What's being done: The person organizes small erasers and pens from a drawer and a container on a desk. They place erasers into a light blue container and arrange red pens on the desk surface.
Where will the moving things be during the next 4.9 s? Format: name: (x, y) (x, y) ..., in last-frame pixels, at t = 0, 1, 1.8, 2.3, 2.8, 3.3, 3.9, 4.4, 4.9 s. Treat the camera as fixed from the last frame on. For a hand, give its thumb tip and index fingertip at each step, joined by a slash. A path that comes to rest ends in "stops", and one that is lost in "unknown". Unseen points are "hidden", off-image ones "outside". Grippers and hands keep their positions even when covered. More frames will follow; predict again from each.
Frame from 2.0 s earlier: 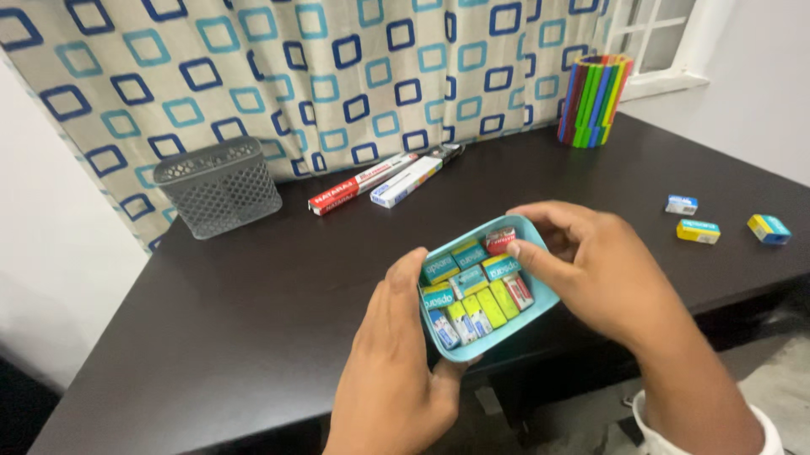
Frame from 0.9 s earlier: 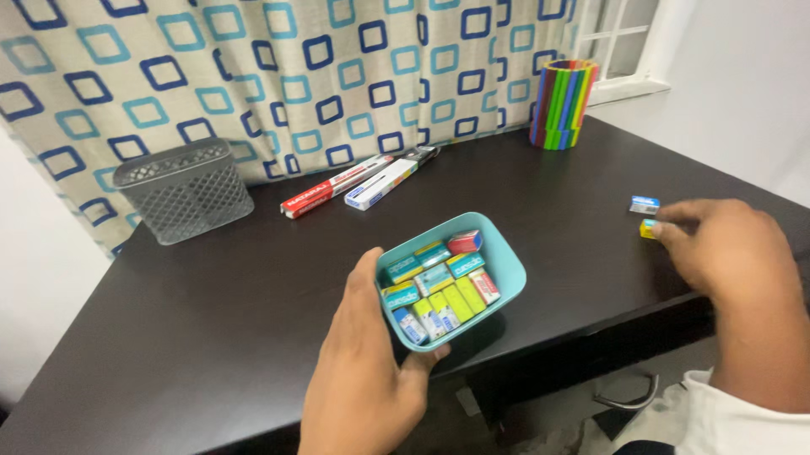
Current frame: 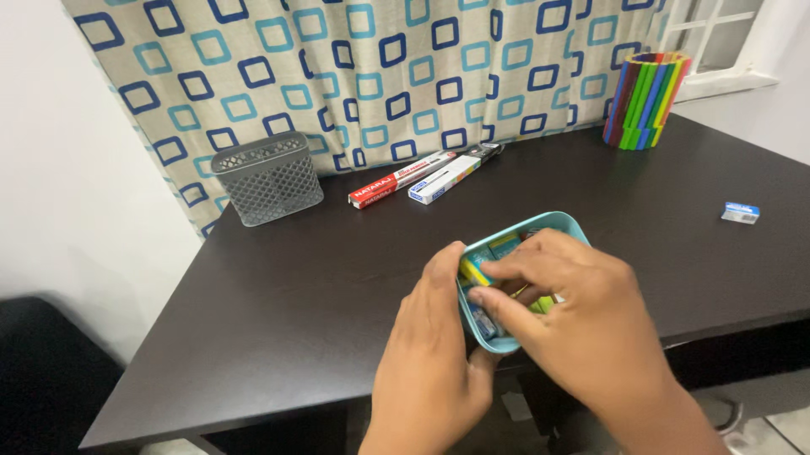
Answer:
light blue plastic container: (519, 272) (511, 276) (535, 283) (531, 282) (528, 273) (523, 284) (522, 285) (524, 281) (530, 282)
yellow and teal sharpener: (477, 269) (477, 294) (505, 334) (505, 334) (505, 332) (505, 330) (501, 317) (500, 316) (490, 316)
blue and white eraser: (740, 214) (740, 214) (722, 228) (545, 255) (503, 269) (468, 281) (478, 280) (479, 279) (458, 279)
left hand: (484, 348)/(452, 247) (505, 345)/(444, 245) (491, 346)/(459, 244) (503, 348)/(458, 246) (523, 364)/(482, 258) (529, 358)/(484, 285) (533, 359)/(480, 284) (529, 355)/(485, 279) (520, 348)/(468, 252)
right hand: (478, 298)/(491, 269) (495, 294)/(500, 268) (703, 235)/(686, 226) (562, 272)/(556, 229) (497, 297)/(490, 281) (512, 323)/(506, 312) (529, 323)/(538, 317) (519, 330)/(520, 323) (506, 344)/(498, 316)

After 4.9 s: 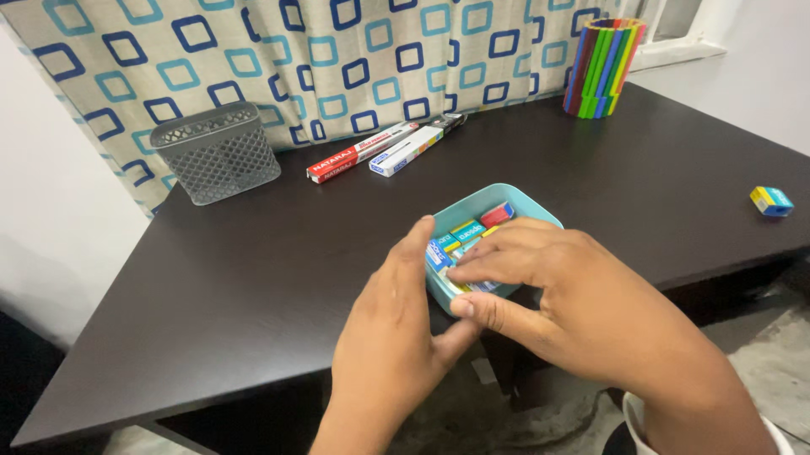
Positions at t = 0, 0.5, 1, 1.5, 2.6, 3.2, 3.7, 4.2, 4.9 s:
light blue plastic container: (487, 246) (468, 241) (465, 243) (468, 241) (458, 238) (434, 234) (436, 227) (445, 233) (456, 236)
yellow and teal sharpener: (439, 236) (421, 195) stops
yellow and teal sharpener: (771, 201) (771, 201) (648, 202) (456, 270) (418, 216) stops
left hand: (479, 313)/(424, 219) (460, 305)/(401, 210) (439, 313)/(384, 208) (428, 313)/(401, 209) (446, 294)/(375, 220) (408, 281)/(367, 221) (455, 281)/(378, 225) (469, 290)/(385, 223) (471, 301)/(390, 225)
right hand: (464, 309)/(456, 282) (707, 191)/(735, 169) (640, 213)/(632, 189) (482, 269)/(443, 237) (503, 210)/(505, 199) (484, 281)/(499, 177) (447, 262)/(463, 253) (552, 398)/(552, 390) (557, 268)/(555, 241)

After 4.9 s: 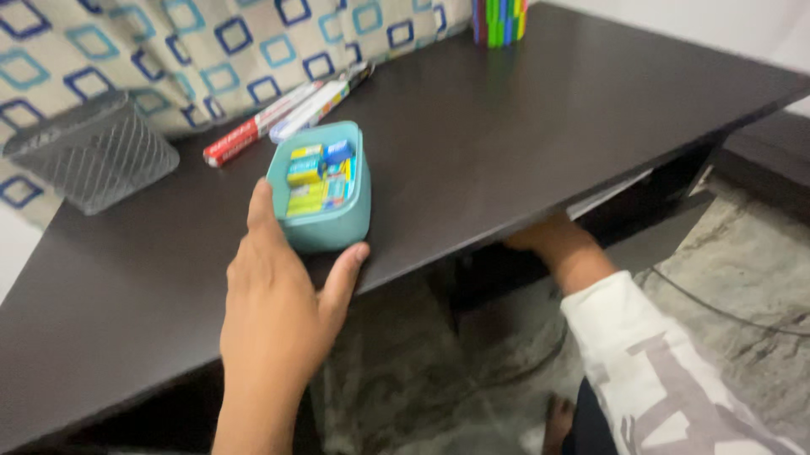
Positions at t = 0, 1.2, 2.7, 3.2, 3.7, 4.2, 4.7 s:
light blue plastic container: (319, 187) (319, 187) (498, 75) (579, 10) outside (635, 77) (635, 77)
dark wooden drawer: (595, 272) (573, 274) (663, 299) stops
left hand: (363, 250)/(255, 182) (378, 242)/(258, 172) (498, 109)/(480, 104) (582, 44)/(566, 41) (582, 40)/outside (589, 287)/(592, 268) (581, 361)/(579, 346)
right hand: (482, 206)/(477, 179) (590, 315)/(581, 294) unknown

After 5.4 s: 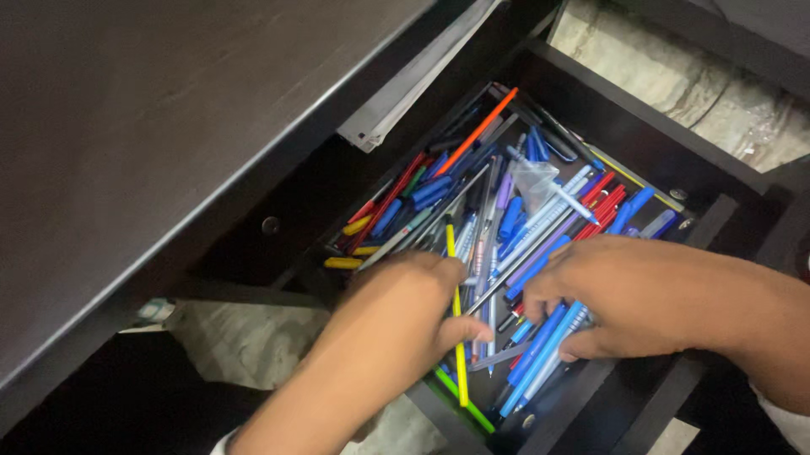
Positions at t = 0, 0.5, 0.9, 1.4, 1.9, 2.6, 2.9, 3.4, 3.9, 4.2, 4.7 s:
blue pen with black grip: (538, 268) (538, 247) (534, 218) (543, 305) (553, 194) (513, 212) (516, 209) (518, 221) (512, 211) stops
blue pen cap: hidden (491, 298) (491, 298) (491, 298) (491, 298) (474, 230) (485, 235) (411, 204) (412, 210) (418, 218) (417, 221)
left hand: (482, 343)/(453, 293) (456, 283)/(467, 247) (457, 275)/(471, 251) (483, 291)/(496, 268) (511, 322)/(513, 308) (480, 239)/(476, 221) (488, 251)/(498, 239) (430, 215)/(426, 192) (432, 219)/(437, 199) (435, 226)/(440, 206) (434, 227)/(442, 207)
right hand: (574, 359)/(533, 318) (581, 217)/(579, 195) (583, 217)/(573, 199) (553, 317)/(539, 295) (574, 206)/(565, 202) (486, 234)/(495, 221) (481, 246)/(501, 223) (515, 229)/(494, 206) (507, 229)/(490, 198) (505, 231)/(491, 202) (516, 233)/(500, 206)

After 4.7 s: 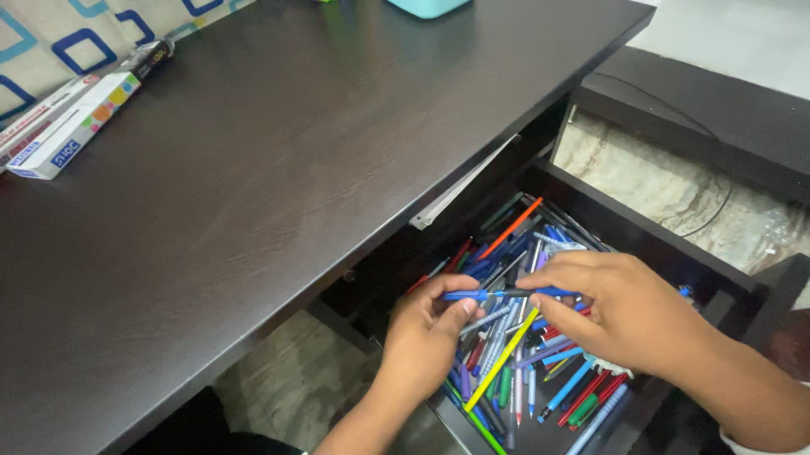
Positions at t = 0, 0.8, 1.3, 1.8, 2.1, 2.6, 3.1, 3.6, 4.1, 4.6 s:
blue pen with black grip: (538, 292) (531, 301) (552, 398) hidden hidden hidden hidden hidden hidden hidden
red pencil with black tip: hidden hidden hidden hidden hidden hidden (482, 292) (498, 174) (163, 136) (175, 67)
left hand: (472, 304)/(478, 288) (479, 312)/(482, 297) (543, 392)/(532, 376) (513, 375)/(498, 322) (528, 401)/(530, 355) (452, 332)/(454, 295) (464, 325)/(472, 314) (458, 303)/(461, 264) (290, 158)/(273, 172) (288, 104)/(288, 110)
right hand: (540, 308)/(526, 287) (526, 320)/(514, 293) (548, 362)/(552, 350) (574, 342)/(545, 334) (550, 298)/(533, 281) (526, 311)/(487, 290) (519, 309)/(494, 287) (527, 243)/(523, 231) (514, 284)/(507, 266) (521, 282)/(510, 264)

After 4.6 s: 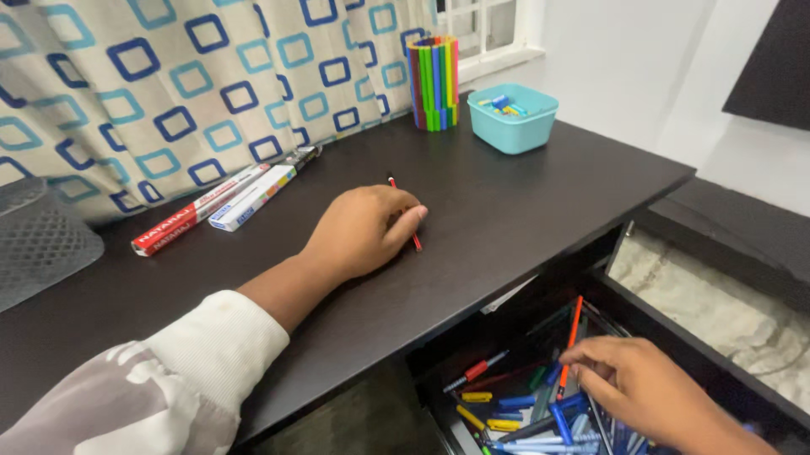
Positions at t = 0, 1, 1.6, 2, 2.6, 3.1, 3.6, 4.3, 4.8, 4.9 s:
red pencil with black tip: (405, 212) (404, 250) (395, 226) (387, 233) (387, 233) (387, 233) (387, 233) (421, 238) (418, 230) (417, 228)
red pencil with black tip: hidden (488, 385) (514, 373) (632, 348) (502, 230) (494, 238) (449, 231) (435, 227) (430, 223) (429, 222)
left hand: (418, 214)/(412, 216) (410, 212)/(406, 212) (393, 198)/(388, 191) (395, 204)/(375, 174) (417, 226)/(396, 195) (393, 210)/(392, 184) (405, 219)/(396, 198) (424, 229)/(424, 208) (494, 265)/(492, 237) (551, 336)/(554, 311)
right hand: (572, 367)/(563, 352) (522, 382)/(513, 368) (551, 369)/(544, 358) (657, 334)/(653, 316) (517, 251)/(509, 226) (512, 259)/(527, 249) (493, 258)/(501, 238) (473, 275)/(467, 252) (522, 280)/(526, 266) (548, 278)/(563, 275)

